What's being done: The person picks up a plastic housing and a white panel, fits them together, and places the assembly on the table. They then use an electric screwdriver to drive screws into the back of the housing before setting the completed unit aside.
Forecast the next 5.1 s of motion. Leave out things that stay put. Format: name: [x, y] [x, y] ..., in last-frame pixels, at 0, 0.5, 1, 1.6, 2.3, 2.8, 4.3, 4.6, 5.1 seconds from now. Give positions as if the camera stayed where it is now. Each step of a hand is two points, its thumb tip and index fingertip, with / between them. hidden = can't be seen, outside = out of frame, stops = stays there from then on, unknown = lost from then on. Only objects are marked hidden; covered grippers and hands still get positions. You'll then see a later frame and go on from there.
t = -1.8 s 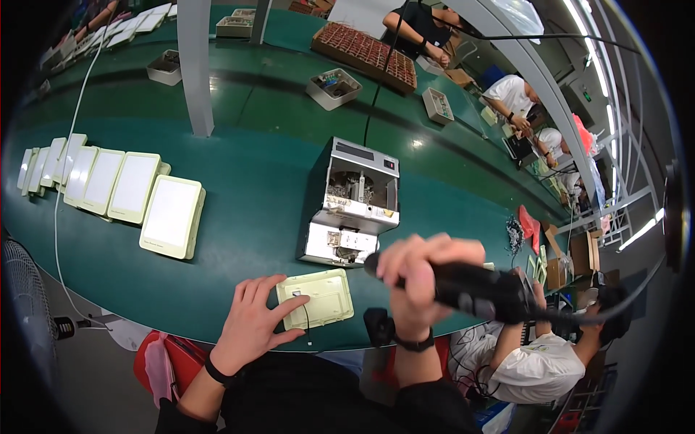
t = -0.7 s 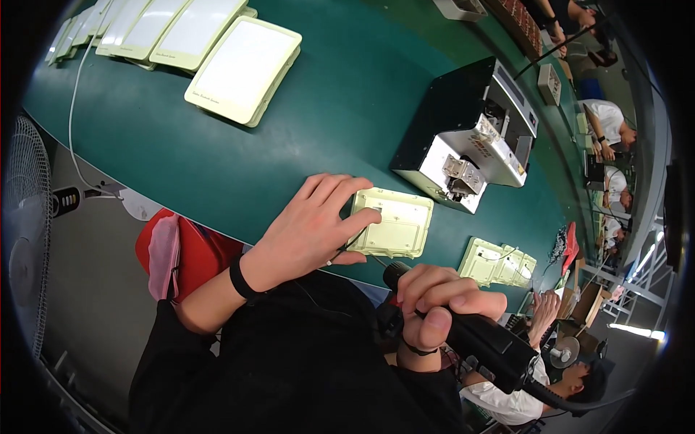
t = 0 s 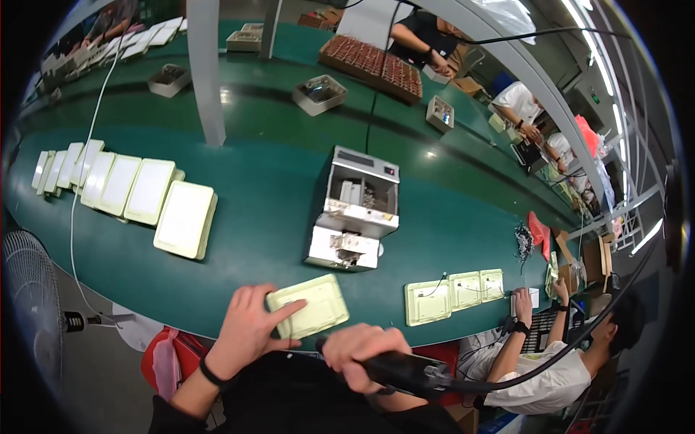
black electric screwdriver: [389, 367] [445, 334] [461, 331] [490, 338] [491, 345] [511, 349] [501, 344] [442, 268] [371, 288]
pale green housing with white panel and wire: [308, 307] [231, 241] [220, 236] [212, 232] stops
pale green housing with white panel and wire: [428, 302] [428, 302] [428, 302] [428, 302] [428, 302] [428, 302] [361, 315] [321, 316] [325, 320]
left hand: [293, 344]/[303, 305] [239, 283]/[217, 239] [223, 277]/[203, 237] [330, 337]/[350, 311] [372, 327]/[380, 323] [376, 321]/[380, 313] [352, 349]/[374, 329] [320, 340]/[330, 330] [326, 342]/[329, 339]
right hand: [345, 369]/[365, 351] [415, 334]/[426, 318] [433, 328]/[442, 315] [472, 335]/[478, 322] [478, 342]/[481, 331] [502, 347]/[505, 334] [500, 355]/[504, 327] [414, 261]/[440, 233] [364, 291]/[381, 264]

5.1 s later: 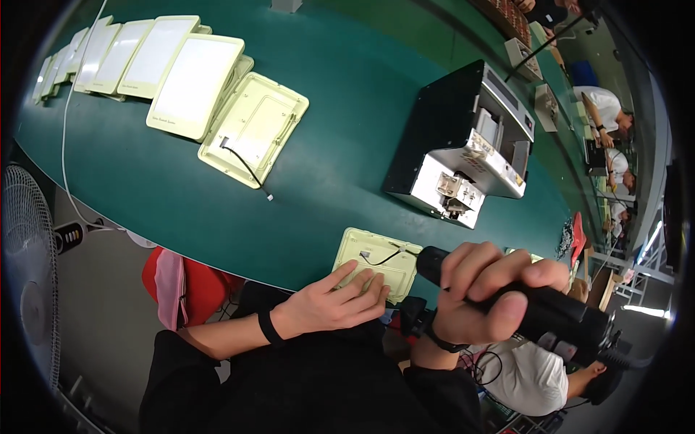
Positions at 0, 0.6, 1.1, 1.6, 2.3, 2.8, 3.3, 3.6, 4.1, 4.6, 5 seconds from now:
black electric screwdriver: [519, 304] [490, 285] [487, 294] [466, 280] [542, 346] [539, 337] [572, 325] [573, 265] [520, 302] [510, 292] [508, 294]
pale green housing with white panel and wire: [376, 266] [374, 265] [374, 265] [364, 257] [407, 296] [414, 284] [380, 273] [374, 265] stops
left hand: [371, 293]/[376, 291] [373, 298]/[371, 298] [374, 300]/[376, 290] [356, 304]/[366, 290] [365, 305]/[399, 244] [281, 169]/[399, 180] [370, 298]/[405, 257] [372, 316]/[397, 287] [378, 301]/[391, 290] [378, 306]/[392, 290] [370, 324]/[397, 289]
right hand: [514, 308]/[536, 271] [473, 277]/[491, 249] [466, 299]/[493, 266] [418, 268]/[448, 251] [539, 345]/[543, 323] [546, 337]/[547, 316] [570, 320]/[582, 287] [558, 233]/[581, 218] [501, 292]/[527, 266] [487, 275]/[510, 259] [481, 279]/[504, 263]

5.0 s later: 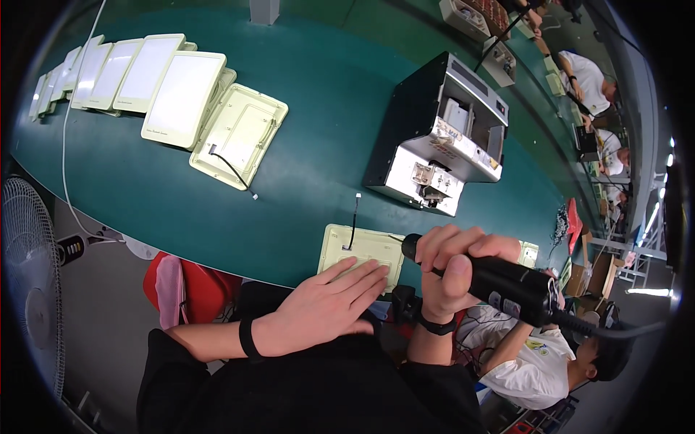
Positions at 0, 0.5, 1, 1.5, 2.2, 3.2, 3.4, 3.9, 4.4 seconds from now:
black electric screwdriver: [486, 277] [544, 256] [503, 292] [499, 290] [529, 273] [427, 294] [454, 311] [576, 285] [524, 269]
pale green housing with white panel and wire: [362, 258] [367, 241] [365, 243] [365, 241] [373, 246] [368, 243] [373, 242] stops
left hand: [361, 319]/[385, 283] [361, 282]/[387, 261] [357, 281]/[386, 263] [359, 283]/[387, 260] [343, 275]/[348, 199] [341, 278]/[352, 211] [344, 275]/[355, 214] [343, 273]/[354, 210] [343, 271]/[351, 199]
right hand: [456, 262]/[480, 246] [535, 222]/[558, 207] [486, 270]/[506, 261] [481, 268]/[498, 263] [541, 251]/[548, 233] [407, 296]/[441, 266] [448, 314]/[476, 276] [599, 262]/[597, 242] [540, 254]/[551, 231]

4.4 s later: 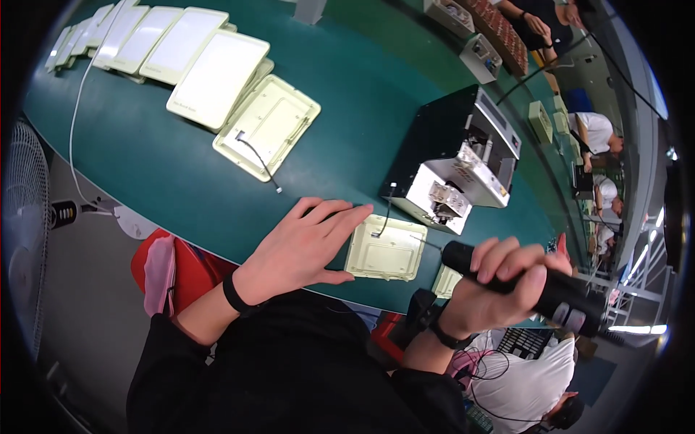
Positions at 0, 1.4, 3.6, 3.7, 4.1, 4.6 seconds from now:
black electric screwdriver: [527, 284] [441, 290] [466, 356] [466, 357] [467, 354] [471, 371]
left hand: [348, 274]/[369, 206] [349, 278]/[373, 212] [336, 274]/[366, 214] [337, 274]/[367, 214] [341, 274]/[369, 220] [366, 302]/[378, 293]
right hand: [542, 272]/[552, 253] [424, 291]/[449, 262] [452, 361]/[474, 347] [452, 361]/[474, 348] [453, 363]/[475, 348] [474, 396]/[494, 371]

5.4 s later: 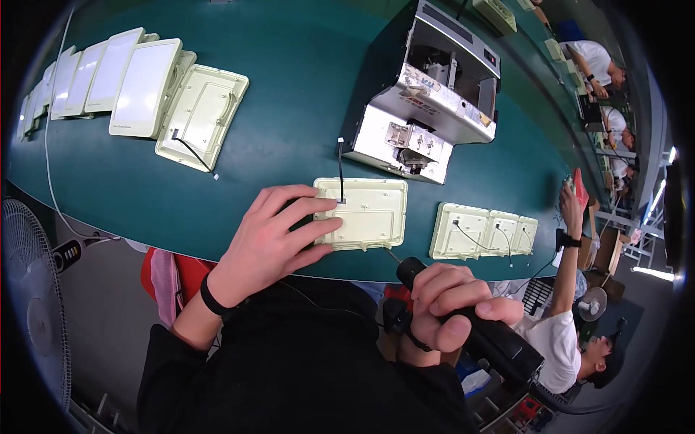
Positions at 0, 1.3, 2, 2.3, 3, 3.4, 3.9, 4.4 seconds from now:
black electric screwdriver: [472, 323] [469, 327] [427, 322] [437, 324] [500, 325] [521, 357] [562, 350] [548, 245]
pale green housing with white panel and wire: [361, 214] [360, 206] [363, 208] [359, 209] [194, 106] stops
pale green housing with wire: [459, 231] [459, 231] [459, 231] [459, 231] [459, 231] [459, 231] [386, 236] [354, 236]
left hand: [320, 247]/[335, 223] [323, 249]/[337, 214] [326, 249]/[342, 212] [330, 250]/[337, 206] [144, 117]/[165, 138] [289, 179]/[282, 158] [375, 279]/[407, 247] [351, 262]/[371, 243]
right hand: [456, 333]/[485, 308] [471, 334]/[512, 294] [387, 325]/[434, 290] [412, 334]/[456, 297] [502, 339]/[507, 305] [526, 381]/[538, 351] [564, 392]/[588, 334] [541, 226]/[565, 185]

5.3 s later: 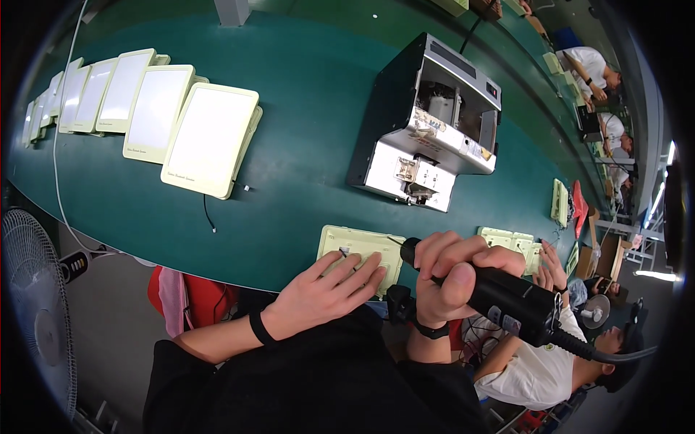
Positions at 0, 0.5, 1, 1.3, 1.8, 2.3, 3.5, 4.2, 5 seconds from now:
black electric screwdriver: [486, 289] [547, 280] [466, 280] [455, 272] [449, 271] [548, 303] [491, 285] [541, 246] [406, 296]
pale green housing with wire: [359, 259] [364, 257] [363, 254] [363, 254] [362, 252] [362, 235] [352, 230] [363, 243] [353, 238]
left hand: [358, 285]/[376, 268] [359, 283]/[378, 265] [360, 289]/[372, 271] [360, 291]/[363, 276] [359, 291]/[363, 277] [356, 286]/[375, 252] [344, 268]/[366, 251] [331, 271]/[339, 212] [335, 271]/[337, 202]
right hand: [459, 268]/[484, 251] [549, 259]/[575, 241] [448, 263]/[477, 239] [428, 257]/[461, 234] [411, 251]/[447, 229] [549, 274]/[573, 254] [472, 259]/[498, 251] [531, 198]/[565, 188] [360, 284]/[406, 252]

